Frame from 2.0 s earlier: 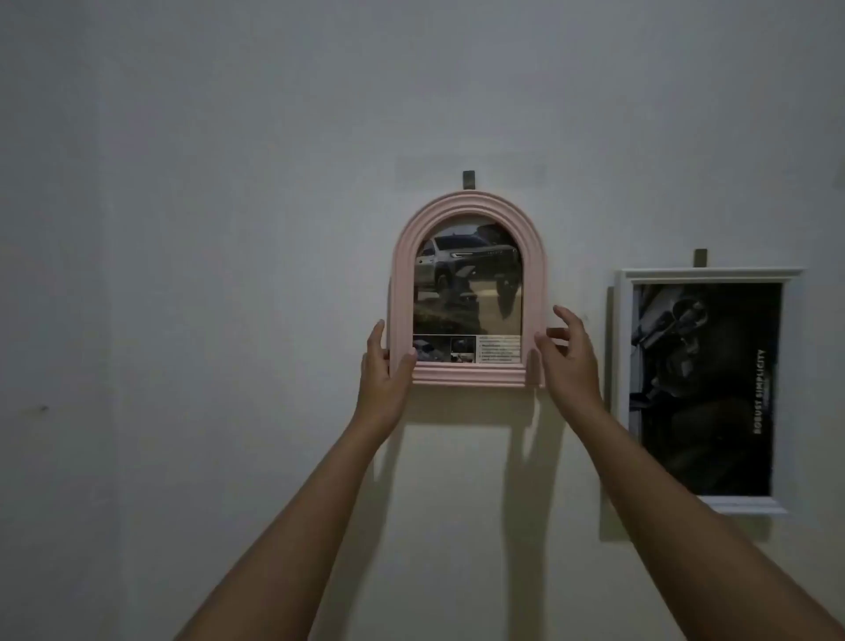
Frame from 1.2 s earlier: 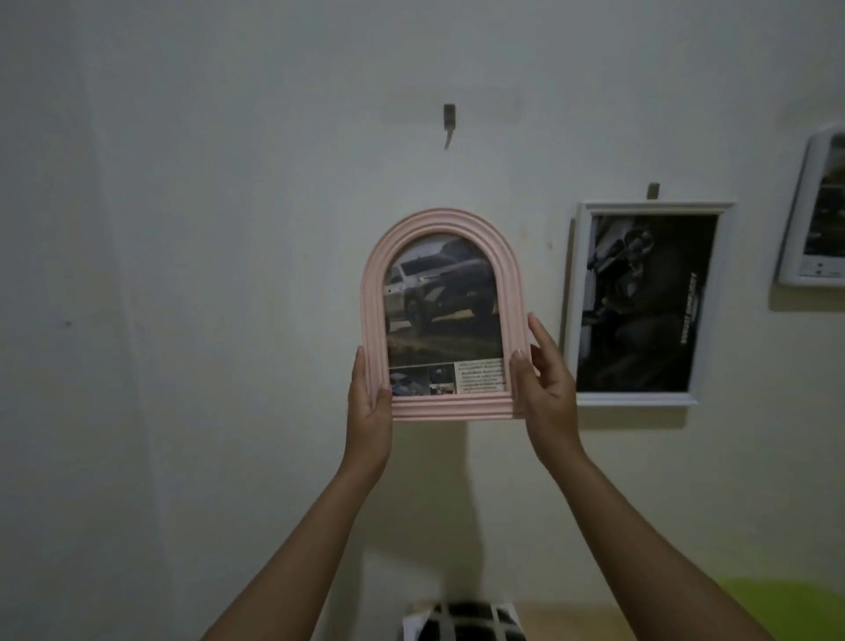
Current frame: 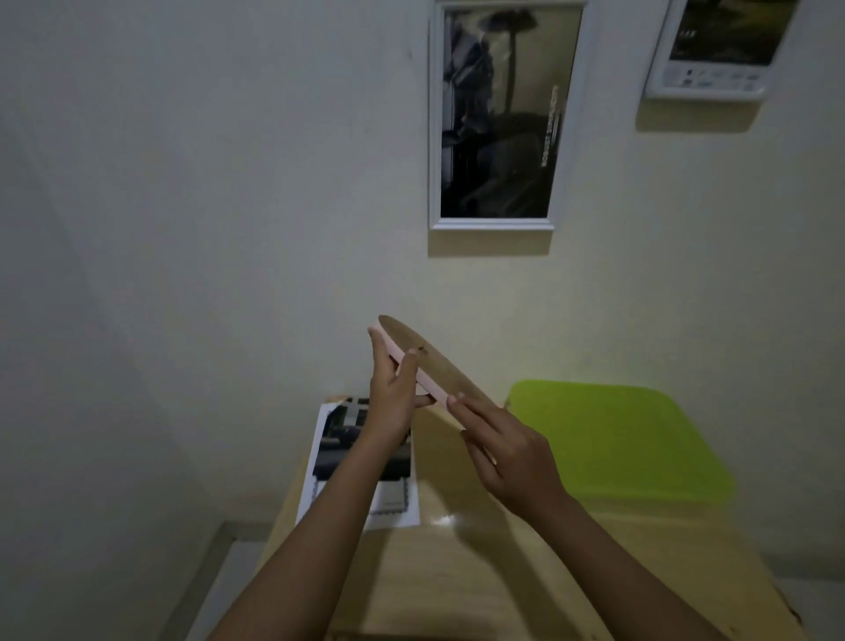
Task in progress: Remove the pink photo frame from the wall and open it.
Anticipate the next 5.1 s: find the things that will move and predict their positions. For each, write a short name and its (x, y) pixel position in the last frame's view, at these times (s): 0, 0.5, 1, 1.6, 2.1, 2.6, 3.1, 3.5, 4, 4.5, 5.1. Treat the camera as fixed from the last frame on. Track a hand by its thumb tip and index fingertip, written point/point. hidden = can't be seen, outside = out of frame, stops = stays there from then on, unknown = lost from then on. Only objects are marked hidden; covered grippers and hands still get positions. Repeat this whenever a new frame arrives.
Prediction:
pink arched photo frame: (425, 385) (407, 501) (451, 574) (455, 564) (454, 563) (445, 549) (443, 550) (442, 550) (438, 550) (445, 557) (430, 559)
brown arched backing board: (436, 363) (414, 496) (452, 575) (455, 566) (455, 565) (446, 554) (449, 560) (449, 559) (457, 559) (480, 585) (516, 590)
left hand: (410, 350)/(371, 324) (346, 447)/(338, 417) (392, 527)/(397, 515) (416, 534)/(398, 499) (442, 632)/(399, 548) (429, 629)/(385, 539) (430, 629)/(384, 538) (429, 631)/(384, 540) (429, 629)/(384, 541) outside/(393, 550) outside/(377, 550)
right hand: (468, 431)/(447, 397) (451, 466)/(454, 447) (501, 554)/(510, 526) (501, 560)/(515, 532) (474, 509)/(479, 486) (444, 489)/(446, 470) (436, 480)/(446, 473) (437, 483)/(446, 473) (451, 491)/(461, 467) (514, 565)/(548, 544) (560, 598)/(581, 578)

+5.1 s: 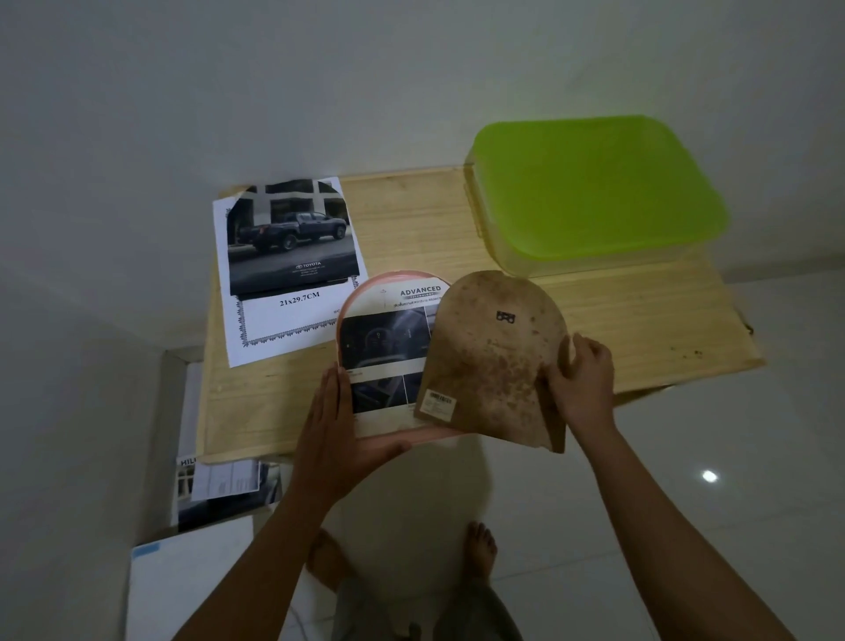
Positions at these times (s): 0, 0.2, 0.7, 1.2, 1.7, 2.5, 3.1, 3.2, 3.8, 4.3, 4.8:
brown arched backing board: (495, 362) (494, 359) (563, 370) (571, 366) (569, 359) stops
arched silver car picture with dashboard print on the back: (396, 357) (396, 357) (396, 357) (396, 357) (360, 348) (370, 355) (384, 359) (386, 359) (423, 343) (629, 368) (665, 344)
left hand: (410, 441)/(341, 363) (408, 443)/(339, 365) (400, 447)/(335, 369) (395, 442)/(331, 362) (389, 410)/(333, 350) (387, 406)/(333, 353) (386, 406)/(332, 351) (386, 406)/(332, 350) (405, 385)/(355, 333) (612, 383)/(585, 342) (670, 364)/(631, 320)
right hand: (547, 363)/(566, 341) (471, 357)/(497, 321) (518, 379)/(541, 335) (503, 354)/(518, 316) (404, 343)/(422, 299) (390, 340)/(423, 293) (436, 357)/(449, 325) (438, 365)/(451, 332) (468, 369)/(486, 311) (697, 387)/(710, 336) (753, 353)/(760, 321)

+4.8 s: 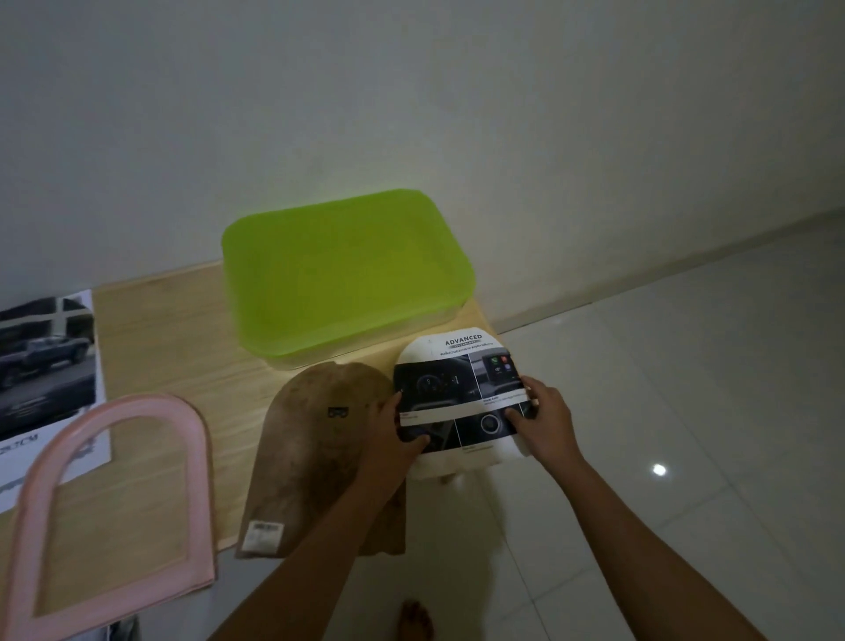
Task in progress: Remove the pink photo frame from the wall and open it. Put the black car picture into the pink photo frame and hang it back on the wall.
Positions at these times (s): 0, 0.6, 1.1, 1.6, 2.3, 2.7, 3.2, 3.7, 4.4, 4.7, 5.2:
arched silver car picture with dashboard print on the back: (463, 403) (462, 396) (493, 385) stops
arched black pickup truck picture: (37, 370) (37, 370) (37, 370) (37, 370) (28, 377) (24, 376) (20, 373) (12, 371) outside outside outside
left hand: (432, 439)/(403, 395) (431, 425)/(409, 386) (217, 413)/(218, 396) outside outside outside outside outside outside outside outside
right hand: (510, 412)/(516, 376) (512, 407)/(520, 380) (300, 413)/(305, 398) (60, 372)/(67, 350) (16, 352)/(60, 308) (16, 354)/(52, 304) (10, 358)/(48, 314) (13, 400)/(53, 354) (1, 399)/(27, 359) (18, 378)/(53, 353) outside

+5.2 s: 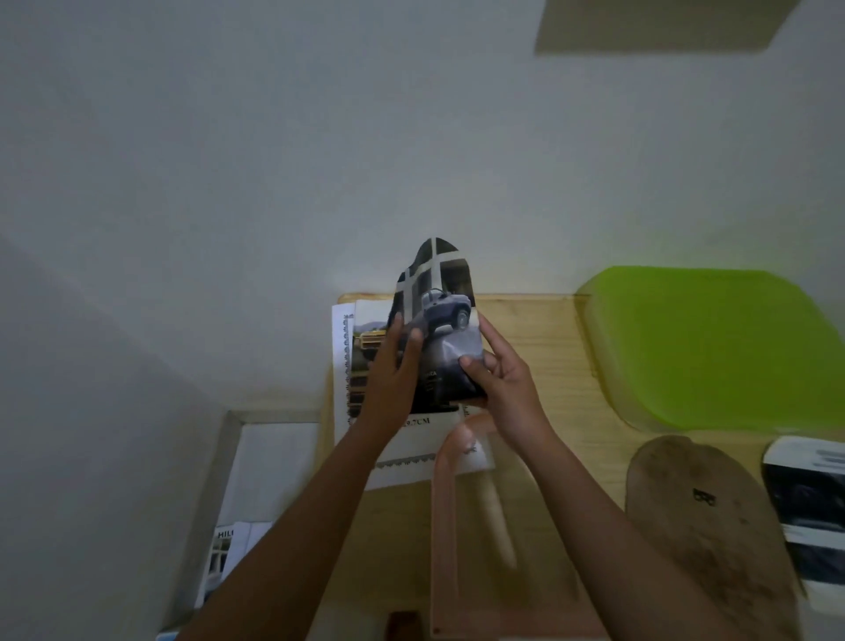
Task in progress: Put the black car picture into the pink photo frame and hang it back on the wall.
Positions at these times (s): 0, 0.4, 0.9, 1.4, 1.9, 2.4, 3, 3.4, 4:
brown arched backing board: (710, 543) (710, 543) (710, 543) (710, 543) (710, 543) (710, 543) (710, 543) (683, 544) (671, 544)
arched black pickup truck picture: (436, 328) (549, 394) (576, 500) (533, 532) (515, 528) (507, 524) (497, 525) stops
left hand: (421, 331)/(424, 314) (536, 399)/(510, 349) (557, 518)/(518, 457) (477, 538)/(489, 511) (451, 540)/(440, 497) (447, 546)/(434, 501) (596, 533)/(573, 493) (704, 561)/(653, 497) (693, 566)/(637, 504)
right hand: (462, 363)/(480, 312) (564, 431)/(573, 370) (620, 514)/(620, 458) (588, 537)/(593, 488) (570, 553)/(590, 508) (555, 549)/(573, 503) (681, 528)/(683, 493) (728, 496)/(737, 460) (704, 487)/(724, 453)

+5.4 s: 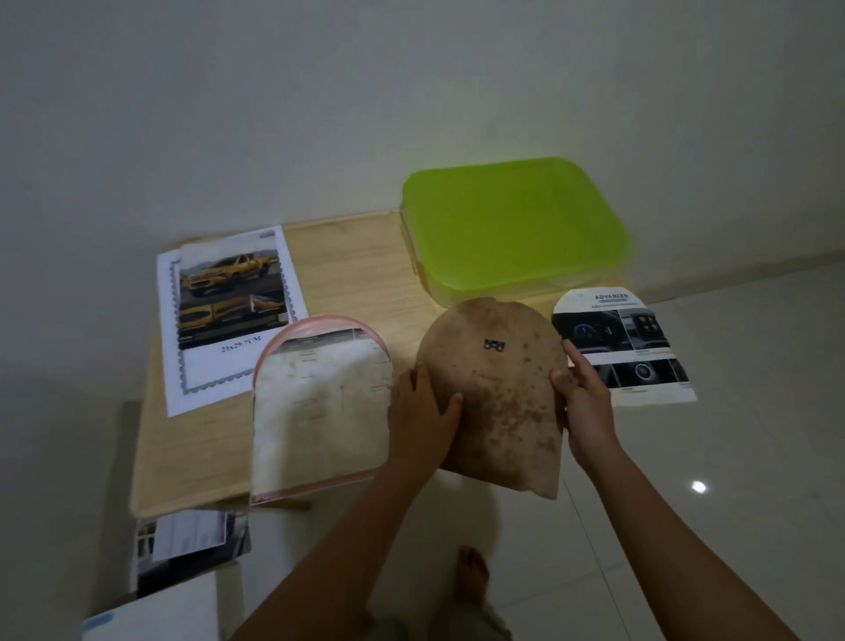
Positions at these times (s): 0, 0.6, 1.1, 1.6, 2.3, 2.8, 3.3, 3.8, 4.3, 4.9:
pink arched photo frame: (326, 411) (326, 411) (326, 411) (329, 403) (318, 404) (319, 407) (320, 399) (260, 318) (222, 250) (85, 92)
brown arched backing board: (491, 395) (335, 413) (329, 412) (328, 403) (316, 405) (316, 408) (316, 400) (221, 329) hidden hidden
arched black pickup truck picture: (326, 414) hidden hidden hidden hidden hidden hidden hidden (229, 239) (87, 88)
left hand: (456, 387)/(419, 355) (294, 435)/(259, 410) (293, 446)/(248, 414) (296, 439)/(257, 411) (279, 460)/(253, 415) (278, 461)/(253, 419) (280, 454)/(255, 417) (233, 239)/(179, 204) (106, 220)/(74, 184) outside
right hand: (555, 371)/(562, 340) (387, 368)/(391, 361) (379, 377)/(387, 352) (368, 383)/(383, 350) (350, 456)/(377, 373) (353, 450)/(385, 387) (383, 395)/(386, 368) (288, 320)/(285, 274) (208, 310)/(191, 276) (161, 34)/outside

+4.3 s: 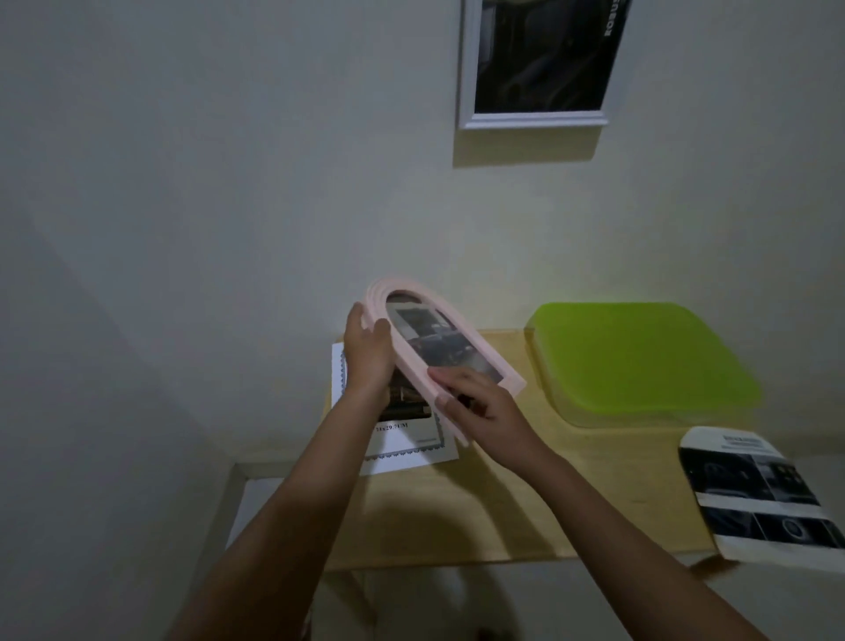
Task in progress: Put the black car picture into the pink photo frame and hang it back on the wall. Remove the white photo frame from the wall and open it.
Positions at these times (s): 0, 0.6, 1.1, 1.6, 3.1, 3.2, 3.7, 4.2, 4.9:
pink arched photo frame: (438, 354) (377, 245) outside outside outside outside outside stops
arched black pickup truck picture: (440, 346) (373, 244) outside outside outside outside outside stops
left hand: (379, 326)/(358, 301) (285, 198)/(276, 176) outside outside outside outside outside outside outside
right hand: (438, 397)/(427, 371) (433, 221)/(426, 198) outside outside outside outside outside outside outside

